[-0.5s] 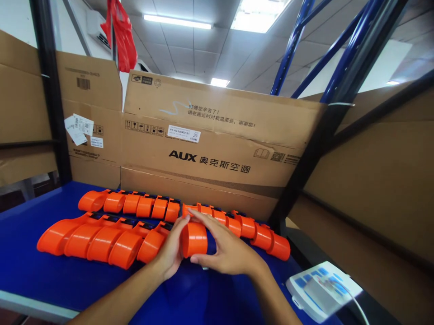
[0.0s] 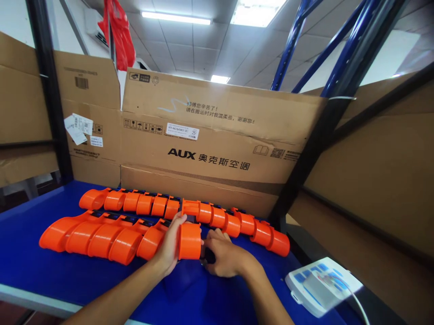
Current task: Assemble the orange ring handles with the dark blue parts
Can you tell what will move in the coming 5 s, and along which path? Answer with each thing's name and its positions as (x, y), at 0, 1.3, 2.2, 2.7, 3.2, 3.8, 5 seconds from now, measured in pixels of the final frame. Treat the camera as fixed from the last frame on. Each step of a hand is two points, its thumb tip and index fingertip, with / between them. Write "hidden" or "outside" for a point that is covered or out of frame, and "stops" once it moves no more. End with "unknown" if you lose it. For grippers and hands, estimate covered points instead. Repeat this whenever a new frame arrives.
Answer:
orange ring handle: hidden (196, 256) (192, 250) (191, 248) (193, 253) (191, 256) (193, 259)
small metal blade: hidden (216, 213) (210, 216) (208, 215) (202, 214) (197, 214) (196, 211)
right hand: (208, 265)/(204, 257) (219, 212)/(218, 214) (213, 215)/(213, 219) (211, 214)/(211, 219) (205, 217)/(200, 218) (206, 222)/(197, 229) (197, 230)/(195, 226)

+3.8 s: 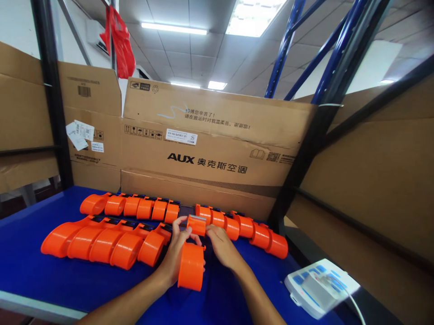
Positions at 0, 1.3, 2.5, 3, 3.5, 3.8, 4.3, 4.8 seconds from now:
right hand: (206, 225)/(197, 233) (197, 234)/(195, 229) (208, 220)/(204, 215) (219, 250)/(212, 250) (207, 222)/(209, 222) (207, 221)/(212, 216) (206, 223)/(210, 217) (202, 228)/(205, 232)

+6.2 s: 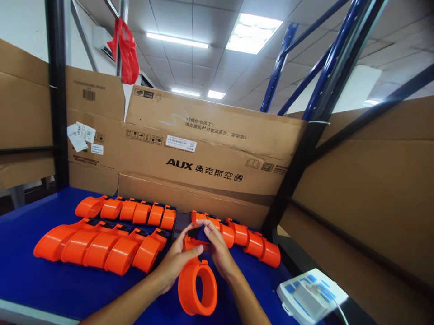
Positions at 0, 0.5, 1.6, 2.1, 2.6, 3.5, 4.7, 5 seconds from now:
orange ring handle: (197, 280) (190, 276) (189, 272) (186, 260) (190, 271) (198, 256) (181, 231) (201, 239)
dark blue translucent cover: (199, 235) (193, 233) (191, 230) (196, 230) (192, 230) (190, 231) (194, 236) (209, 214)
left hand: (201, 244)/(195, 222) (196, 233)/(197, 225) (190, 227)/(196, 227) (178, 218)/(191, 224) (188, 227)/(191, 225) (187, 230)/(183, 219) (186, 227)/(180, 216) (201, 255)/(194, 219)
right hand: (204, 227)/(198, 222) (201, 227)/(197, 227) (203, 228)/(202, 234) (202, 232)/(198, 221) (200, 233)/(201, 231) (200, 232)/(196, 223) (192, 247)/(195, 220) (213, 223)/(205, 215)

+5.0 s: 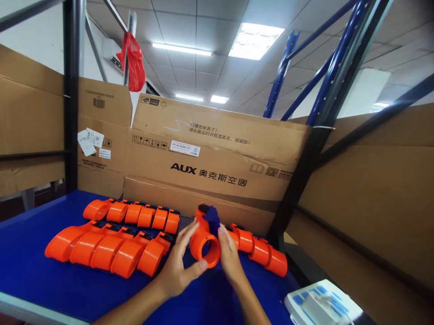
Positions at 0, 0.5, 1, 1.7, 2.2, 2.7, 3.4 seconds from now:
orange ring handle: (205, 244) (199, 240) (195, 243) (267, 300) (266, 296) (269, 300) (269, 300)
orange ring handle: (260, 252) (260, 252) (260, 252) (260, 252) (260, 252) (259, 249) (259, 224)
left hand: (205, 261)/(198, 224) (199, 248)/(197, 219) (204, 250)/(193, 227) outside/(232, 317) outside/(215, 292) outside/(216, 284) (215, 292)/(217, 268)
right hand: (217, 228)/(209, 220) (211, 228)/(197, 231) (207, 260)/(209, 224) (273, 315)/(262, 272) (266, 306)/(258, 266) (264, 259)/(253, 241) (263, 238)/(254, 218)

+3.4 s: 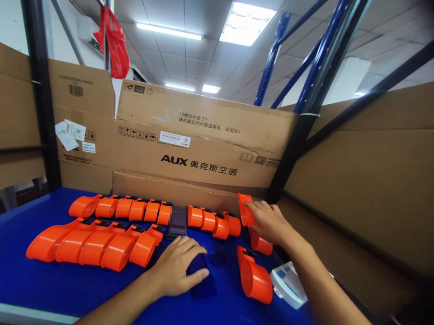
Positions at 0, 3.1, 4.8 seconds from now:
orange ring handle: (248, 210) (180, 253) (178, 258)
left hand: (206, 275)/(208, 254) (178, 218)/(186, 228) (180, 221)/(185, 234)
right hand: (252, 223)/(243, 205) (199, 214)/(198, 207) (194, 219)/(193, 216)

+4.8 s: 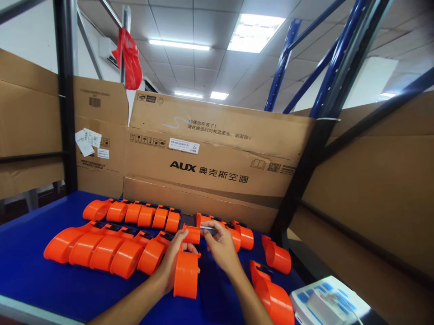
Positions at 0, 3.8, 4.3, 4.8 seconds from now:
orange ring handle: (186, 269) (181, 271) (192, 291) (189, 284)
small metal blade: (207, 228) (192, 225) (204, 236) (198, 229)
left hand: (188, 229)/(193, 244) (184, 227)/(190, 250) (198, 241)/(201, 241) (194, 236)/(196, 238)
right hand: (203, 228)/(202, 225) (188, 261)/(182, 253) (184, 259)/(183, 257) (193, 243)/(191, 241)

